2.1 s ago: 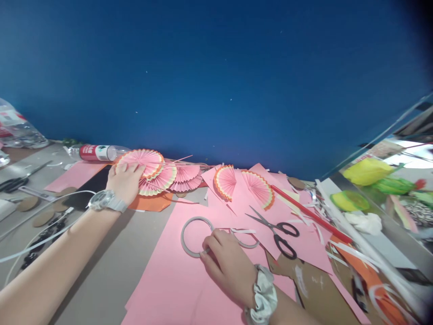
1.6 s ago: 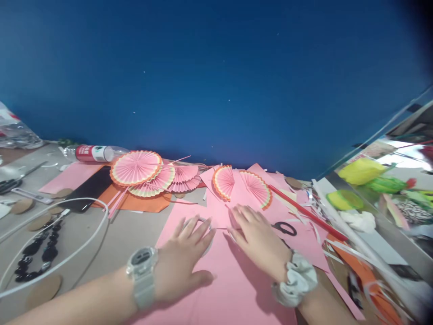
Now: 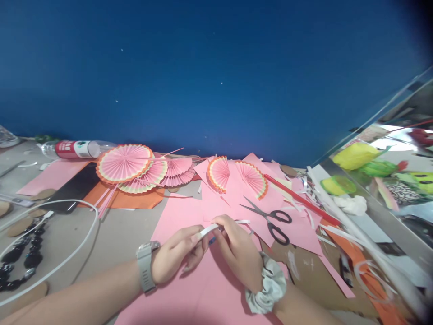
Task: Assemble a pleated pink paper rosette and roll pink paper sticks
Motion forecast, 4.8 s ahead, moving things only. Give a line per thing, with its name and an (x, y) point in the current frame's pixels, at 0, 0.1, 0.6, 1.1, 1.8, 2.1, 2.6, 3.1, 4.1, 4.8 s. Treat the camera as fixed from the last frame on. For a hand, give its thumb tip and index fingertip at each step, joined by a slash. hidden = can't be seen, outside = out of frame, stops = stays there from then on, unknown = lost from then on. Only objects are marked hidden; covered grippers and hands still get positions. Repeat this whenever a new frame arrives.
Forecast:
roll of white double-sided tape: (206, 234) (207, 236) (211, 246) (215, 254) (216, 255) (217, 255) (217, 257) (205, 237) (196, 224) (197, 223)
pleated pink half rosette: (218, 174) (218, 174) (218, 174) (218, 174) (220, 179) (221, 181) (222, 184) (216, 176) stops
pink paper offcut sheet: (281, 209) (281, 209) (281, 209) (281, 209) (281, 209) (281, 209) (281, 209) (281, 209) (281, 209) (256, 198)
left hand: (199, 229)/(205, 249) (201, 236)/(208, 257) (217, 262)/(206, 280) (215, 289)/(221, 278) unknown
right hand: (217, 228)/(212, 229) (217, 231)/(210, 232) (213, 245)/(208, 243) (217, 240)/(209, 239) (203, 175)/(203, 167) (200, 175)/(200, 168) (208, 173)/(207, 166) (220, 185)/(225, 183) (232, 214)/(237, 212) (265, 180)/(264, 185)

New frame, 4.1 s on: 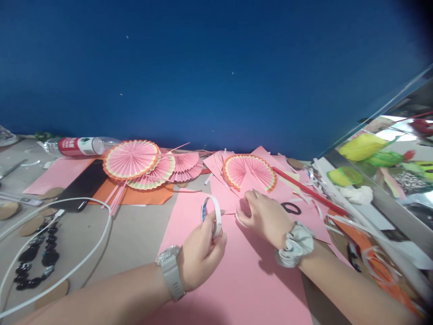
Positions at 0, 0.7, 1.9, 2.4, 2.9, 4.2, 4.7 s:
roll of white double-sided tape: (212, 218) (212, 217) (220, 229) (225, 232) (225, 232) (227, 236) (237, 261)
pink paper offcut sheet: (281, 198) (270, 191) (289, 200) stops
wide pink paper strip: hidden hidden (223, 202) (192, 201) stops
pink paper strip: hidden hidden hidden hidden hidden (229, 105) (195, 222)
left hand: (221, 234)/(225, 212) (221, 234)/(227, 217) (228, 259)/(237, 236) (231, 264)/(238, 253) (231, 263)/(243, 246) (233, 267)/(243, 252) (241, 305)/(257, 291)
right hand: (243, 207)/(248, 205) (276, 172)/(275, 178) (234, 195)/(230, 197) (219, 191)/(219, 185) unknown

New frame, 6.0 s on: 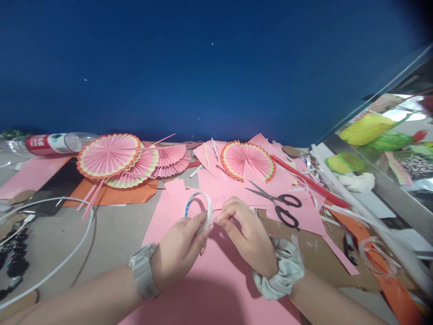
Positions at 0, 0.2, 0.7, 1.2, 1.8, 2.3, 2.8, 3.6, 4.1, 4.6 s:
roll of white double-sided tape: (199, 214) (198, 215) (193, 212) (185, 208) (187, 210) (194, 215) (193, 220) (186, 222) (176, 203) (176, 206)
black-handled scissors: (273, 200) (273, 200) (273, 200) (273, 200) (273, 200) (273, 200) (273, 200) (274, 201) (273, 203) (261, 194)
pleated pink half rosette: (233, 160) (233, 160) (233, 160) (233, 160) (232, 160) (200, 189) stops
left hand: (209, 228)/(211, 234) (207, 227)/(207, 241) (198, 228)/(202, 238) (190, 220)/(198, 233) (193, 226)/(203, 231) (200, 233)/(207, 240) (198, 238)/(209, 241) (196, 261)/(207, 259) (179, 213)/(192, 203) (186, 216)/(196, 223)
right hand: (220, 217)/(223, 225) (226, 213)/(229, 221) (222, 243)/(225, 251) (225, 265)/(213, 265) (238, 166)/(239, 163) (218, 215)/(212, 203) (213, 255)/(199, 253) (288, 205)/(285, 198) (284, 214)/(288, 211) (271, 207)/(272, 200)

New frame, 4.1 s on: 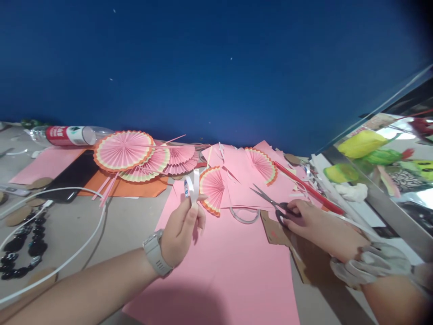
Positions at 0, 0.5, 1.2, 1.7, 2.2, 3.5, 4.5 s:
roll of white double-sided tape: (190, 198) (188, 200) (211, 210) (217, 213) (218, 216) (220, 216) (209, 211)
black-handled scissors: (276, 205) (267, 195) (243, 220) (236, 225) (238, 225) (240, 225) (279, 219)
left hand: (194, 206)/(204, 199) (200, 210)/(208, 217) (214, 228)/(224, 218) (225, 235)/(236, 233) (225, 233)/(237, 235) (223, 232)/(226, 247) (207, 209)/(209, 225)
right hand: (286, 216)/(289, 214) (275, 208)/(276, 202) (248, 237)/(247, 218) (246, 237)/(249, 223) (248, 237)/(251, 228) (250, 232)/(253, 230) (265, 223)/(277, 215)

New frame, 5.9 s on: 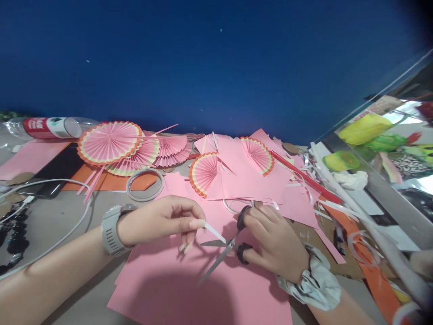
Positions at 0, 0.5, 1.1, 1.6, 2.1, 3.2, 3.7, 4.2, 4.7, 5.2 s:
black-handled scissors: (231, 245) (281, 202) (308, 220) (308, 220) (308, 220) (308, 220) hidden hidden hidden hidden
pleated pink half rosette: (203, 173) (203, 173) (203, 173) (203, 173) (205, 169) (215, 177) (221, 185) (220, 206) (215, 203) (215, 202)
short piece of white tape: (214, 232) (213, 208) (221, 217) (236, 202) (247, 165) (283, 168) (237, 230) (227, 200) (223, 207) (221, 204)
left hand: (205, 223)/(200, 229) (204, 211)/(198, 218) (205, 223)/(205, 218) (204, 203)/(198, 189) (203, 192)/(197, 193) (203, 182)/(207, 180) (190, 197)/(207, 185) (217, 213)/(224, 209) (206, 214)/(224, 199) (208, 210)/(222, 196)
right hand: (240, 237)/(240, 229) (288, 206)/(288, 202) (264, 224)/(253, 213) (260, 206)/(258, 210) (273, 163)/(270, 166) (328, 163)/(318, 170) (248, 207)/(254, 209) (244, 192)/(250, 197) (232, 197)/(241, 199) (230, 193)/(238, 195)

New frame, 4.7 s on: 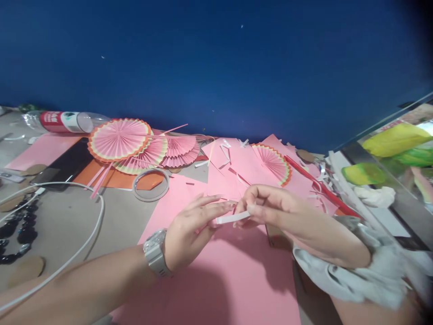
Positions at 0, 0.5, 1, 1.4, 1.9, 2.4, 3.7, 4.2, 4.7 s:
pleated pink half rosette: (223, 212) (223, 211) (221, 210) (219, 209) (218, 207) (218, 207) (227, 204) (221, 203) (220, 202)
short piece of white tape: (231, 218) (229, 214) (225, 211) (221, 209) (220, 208) (219, 207) (231, 222) (221, 204) (221, 203)
left hand: (212, 221)/(233, 208) (214, 217)/(231, 205) (216, 217)/(229, 204) (220, 215)/(225, 203) (217, 213)/(224, 201) (214, 211)/(222, 202) (213, 215)/(226, 206) (213, 208)/(223, 198) (212, 207)/(222, 196)
right hand: (244, 208)/(253, 210) (241, 204)/(249, 206) (237, 200)/(245, 205) (233, 200)/(244, 206) (231, 202)/(243, 208) (234, 201)/(243, 204) (244, 205)/(250, 211) (239, 193)/(241, 205) (239, 194)/(241, 202)

